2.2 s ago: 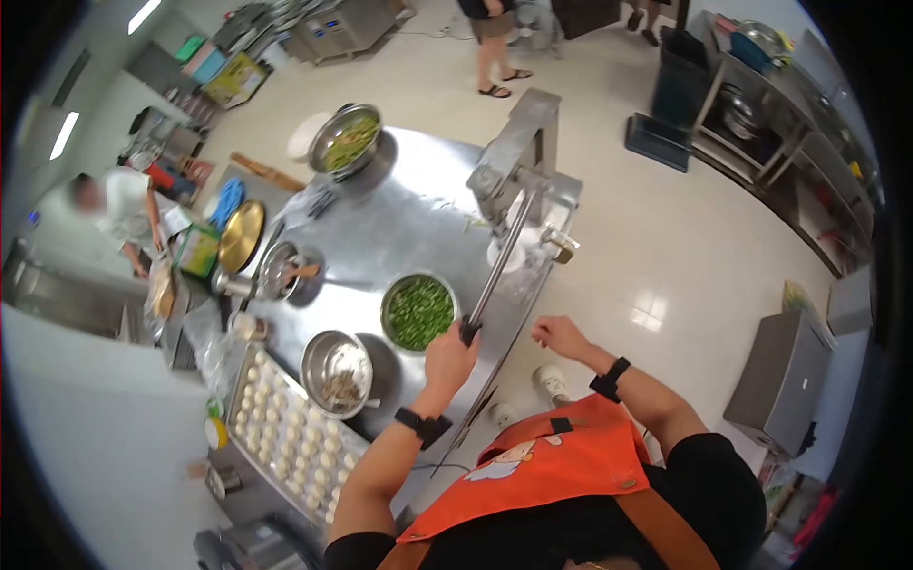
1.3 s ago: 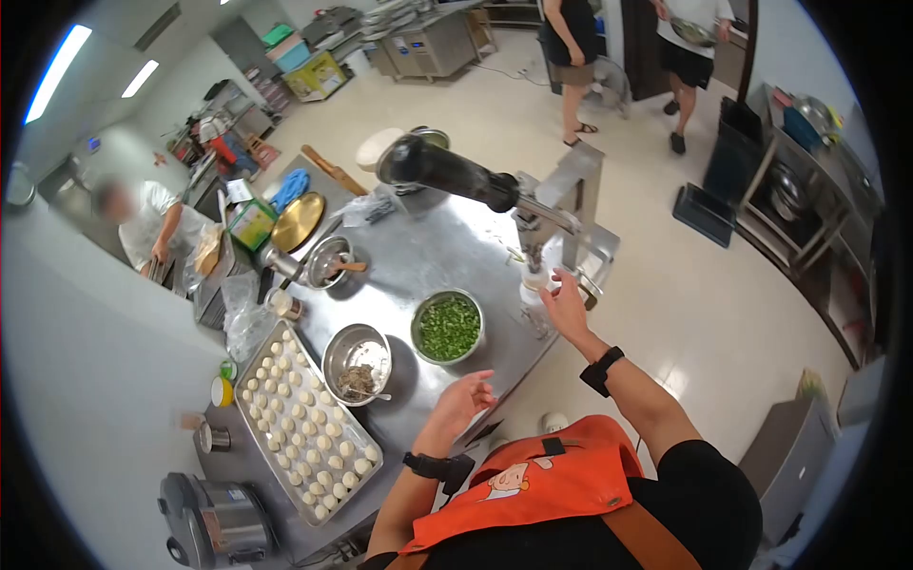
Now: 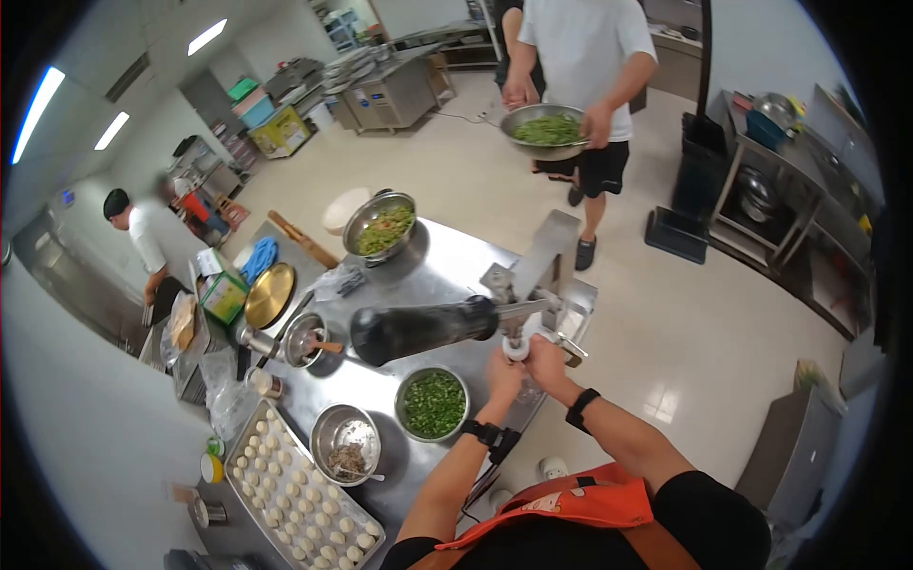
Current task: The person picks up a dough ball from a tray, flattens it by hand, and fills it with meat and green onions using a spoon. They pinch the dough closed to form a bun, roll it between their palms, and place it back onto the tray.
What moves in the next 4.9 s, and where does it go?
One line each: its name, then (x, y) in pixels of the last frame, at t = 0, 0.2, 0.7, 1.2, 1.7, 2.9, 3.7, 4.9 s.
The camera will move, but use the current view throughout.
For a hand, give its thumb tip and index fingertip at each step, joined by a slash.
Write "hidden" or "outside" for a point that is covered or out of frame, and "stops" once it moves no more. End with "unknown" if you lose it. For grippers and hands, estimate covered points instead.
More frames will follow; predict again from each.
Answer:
white dough piece: (515, 352) (514, 353) (483, 428) (400, 518) (335, 559) (324, 489) (320, 486) (351, 452)
metal spoon: (367, 475) (367, 475) (367, 475) (367, 475) (351, 476) (344, 456) (346, 472) (422, 408)
left hand: (517, 358)/(514, 347) (495, 355)/(495, 344) (482, 423)/(486, 416) (389, 522)/(400, 511) (331, 554)/(340, 547) (318, 488)/(325, 479) (315, 487)/(322, 477) (347, 455)/(351, 440)
right hand: (523, 354)/(530, 350) (520, 365)/(527, 356) (486, 414)/(490, 409) (399, 500)/(402, 496) (364, 485)/(361, 476) (340, 452)/(339, 458) (347, 474)/(348, 473) (450, 419)/(443, 417)

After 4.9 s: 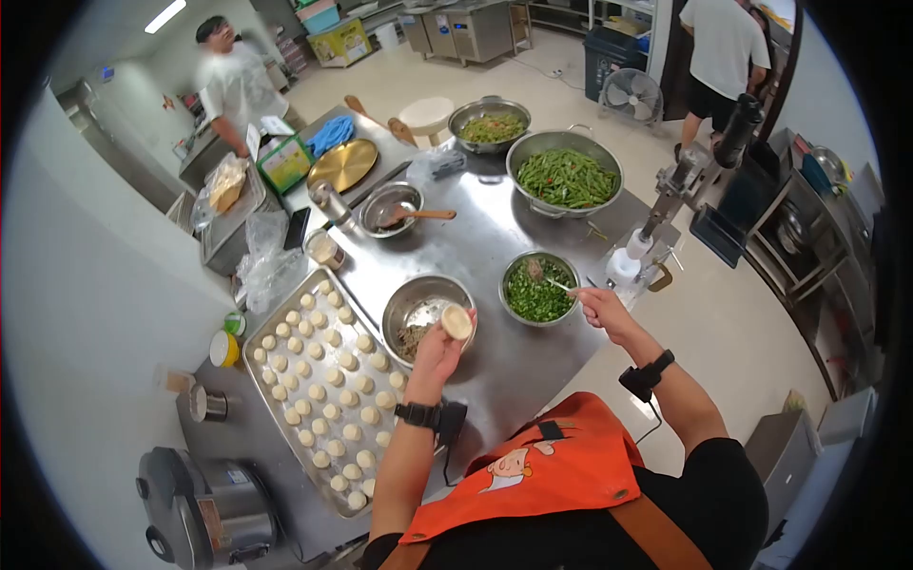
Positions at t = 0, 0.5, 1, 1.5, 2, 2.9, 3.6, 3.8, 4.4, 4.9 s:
white dough piece: (456, 322) (454, 311) (417, 316) (395, 334) (394, 348) (399, 367) (424, 356) (416, 352) (441, 353) (450, 339)
metal spoon: (552, 281) (470, 313) (444, 332) (404, 333) (417, 343) (442, 370) stops
left hand: (452, 325)/(459, 309) (454, 314)/(454, 297) (426, 329)/(434, 326) (385, 340)/(390, 323) (385, 345)/(391, 336) (390, 362)/(404, 353) (407, 347)/(425, 333) (401, 343)/(419, 331) (438, 345)/(448, 331) (448, 334)/(459, 321)
right hand: (580, 295)/(568, 295) (502, 327)/(494, 319) (488, 359)/(470, 340) (448, 339)/(441, 334) (448, 337)/(442, 340) (472, 317)/(475, 314) (496, 242)/(484, 243) (458, 355)/(439, 345) (453, 345)/(449, 337) (472, 356)/(456, 352)

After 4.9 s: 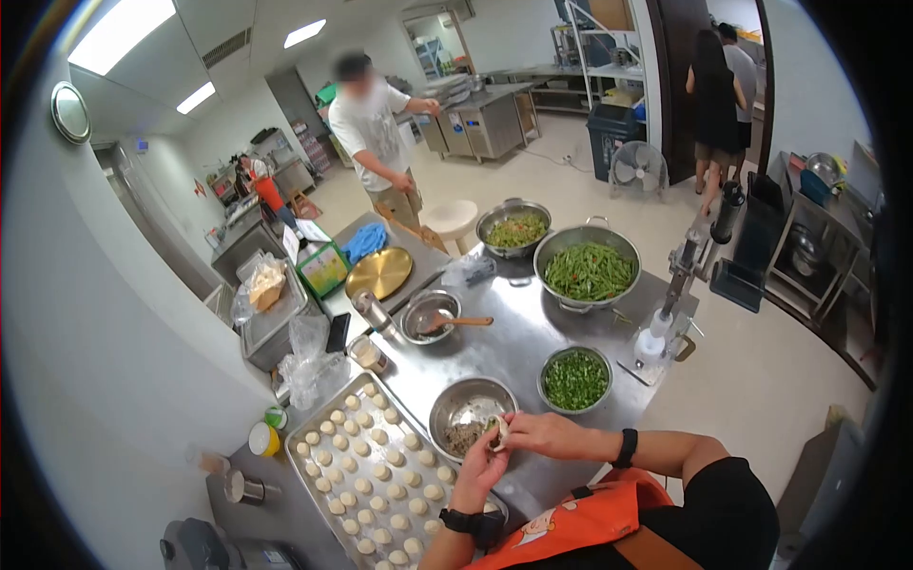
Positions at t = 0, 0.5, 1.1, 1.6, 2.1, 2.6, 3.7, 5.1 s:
white dough piece: (498, 433) (494, 431) (516, 450) (532, 467) (527, 470) (522, 476) (526, 484) (513, 471)
left hand: (495, 429)/(503, 417) (500, 431)/(500, 413) (515, 446)/(522, 424) (531, 468)/(543, 445) (523, 470)/(535, 452) (520, 472)/(535, 457) (530, 485)/(540, 471) (506, 483)/(502, 468)
right hand: (519, 446)/(505, 443) (508, 430)/(507, 428) (528, 443)/(525, 436) (542, 464)/(538, 458) (536, 468)/(535, 458) (531, 471)/(531, 464) (532, 483)/(534, 476) (519, 477)/(521, 466)

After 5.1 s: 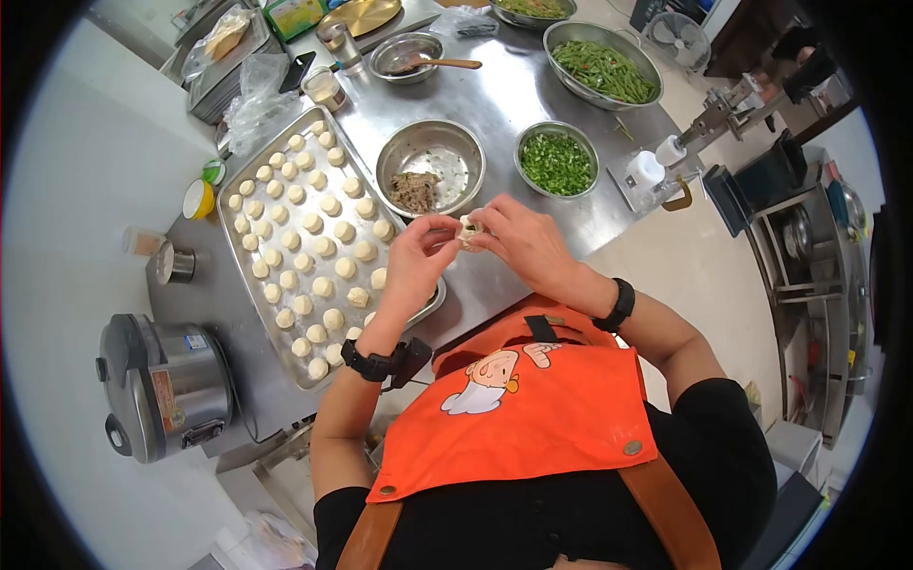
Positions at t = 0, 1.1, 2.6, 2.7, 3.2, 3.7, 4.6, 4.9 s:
dough press lever with black grip: (809, 78) (809, 78) (809, 78) (809, 78) (809, 78) (809, 78) (675, 167) (633, 198)
white dough piece: (469, 232) (466, 251) (400, 263) (400, 262) stops
white dough piece: (379, 279) (379, 279) (379, 279) (378, 277) (372, 276) (585, 206) hidden hidden
left hand: (457, 244)/(456, 223) (471, 211)/(494, 228) (360, 334)/(362, 322) (366, 332)/(363, 316) (366, 321)/(360, 301) (374, 234)/(389, 207) (672, 192)/(645, 182) (626, 213)/(622, 198)
right hand: (478, 238)/(483, 224) (483, 247)/(479, 235) (390, 261)/(387, 258) (384, 272)/(381, 269) (370, 287)/(369, 278) (585, 215)/(587, 196) (655, 201)/(651, 206) (636, 228)/(631, 235)

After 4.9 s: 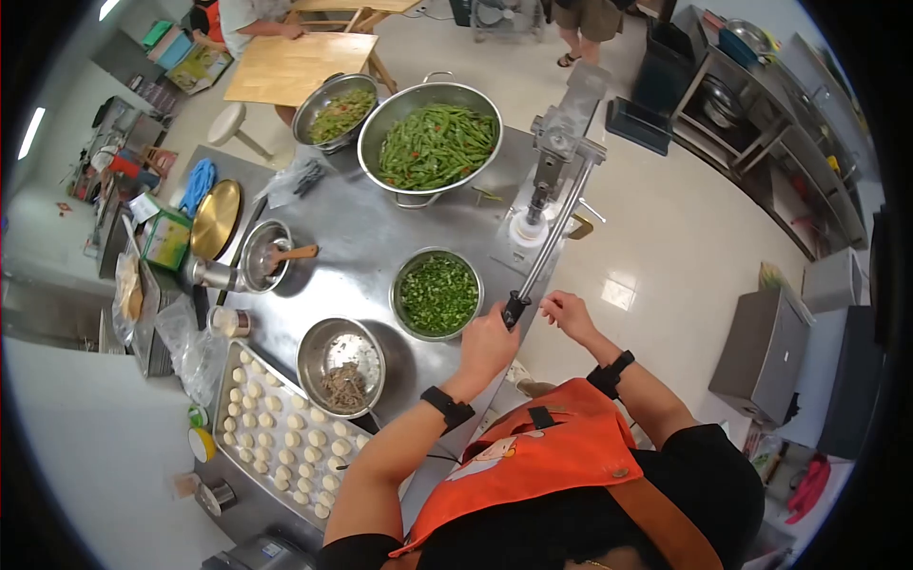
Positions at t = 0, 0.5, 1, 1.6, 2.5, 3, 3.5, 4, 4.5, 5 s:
dough press lever with black grip: (511, 313) (654, 77) stops
metal spoon: (367, 406) (367, 406) (367, 406) (367, 406) (367, 406) (367, 406) (353, 396) (345, 407) (344, 396) (330, 401)
white dough piece: hidden (530, 238) (523, 233) (532, 335) (530, 508) (454, 544) (372, 524) (349, 432) (334, 433) (327, 430)
left hand: (515, 325)/(505, 310) (409, 372)/(473, 353) (431, 448)/(448, 434) (431, 475)/(440, 462) (557, 513)/(555, 491) (443, 540)/(452, 525) (369, 520)/(371, 502) (347, 434)/(345, 418) (332, 432)/(330, 418) (325, 431)/(325, 416)
right hand: (545, 302)/(544, 308) (538, 261)/(539, 263) (531, 234)/(538, 227) (460, 498)/(447, 492) (514, 491)/(512, 481) (446, 458)/(446, 444) (369, 403)/(367, 396) (358, 421)/(359, 411) (353, 404)/(355, 400) (335, 407)/(341, 407)

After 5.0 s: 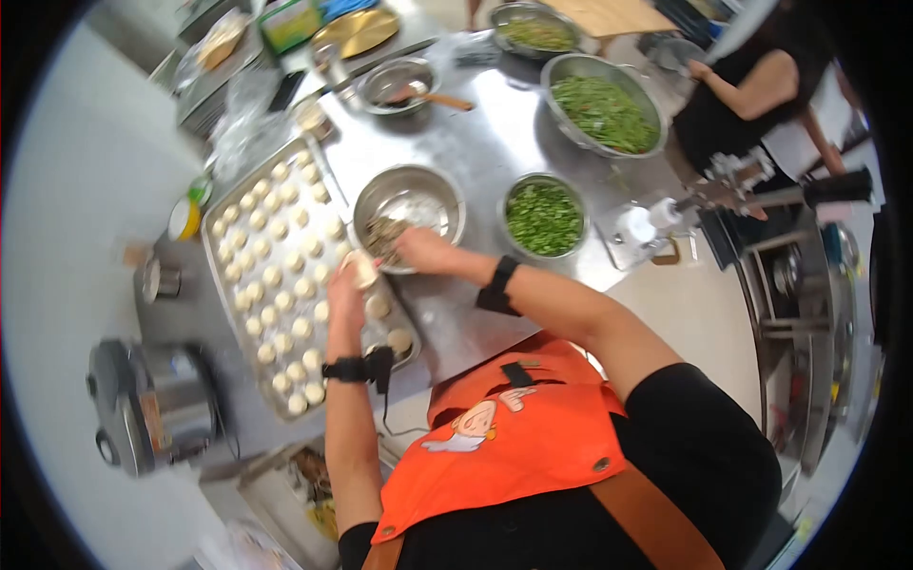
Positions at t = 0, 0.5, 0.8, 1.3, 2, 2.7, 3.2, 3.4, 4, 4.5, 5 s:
metal spoon: (394, 239) (403, 236) (397, 227) (573, 227) (575, 218) (431, 238) (415, 228) (403, 227) (380, 240) (404, 245) (404, 245)
white dough piece: (361, 268) (371, 271) (375, 288) (417, 282) (434, 255) (416, 231) (383, 229) (371, 247) (350, 280) (405, 283) (432, 306)
left hand: (359, 268)/(365, 254) (370, 265)/(381, 256) (371, 283)/(383, 272) (397, 269)/(425, 264) (433, 262)/(445, 242) (412, 235)/(418, 219) (375, 237)/(384, 217) (359, 240)/(372, 229) (333, 271)/(354, 257) (404, 275)/(414, 254) (440, 308)/(449, 266)
right hand: (398, 248)/(399, 253) (412, 229)/(402, 234) (421, 224)/(405, 230) (600, 251)/(593, 241) (598, 238)/(589, 236) (472, 265)/(458, 242) (455, 255)/(445, 241) (445, 238)/(438, 229) (406, 250)/(401, 245) (436, 292)/(430, 280) (448, 298)/(447, 287)

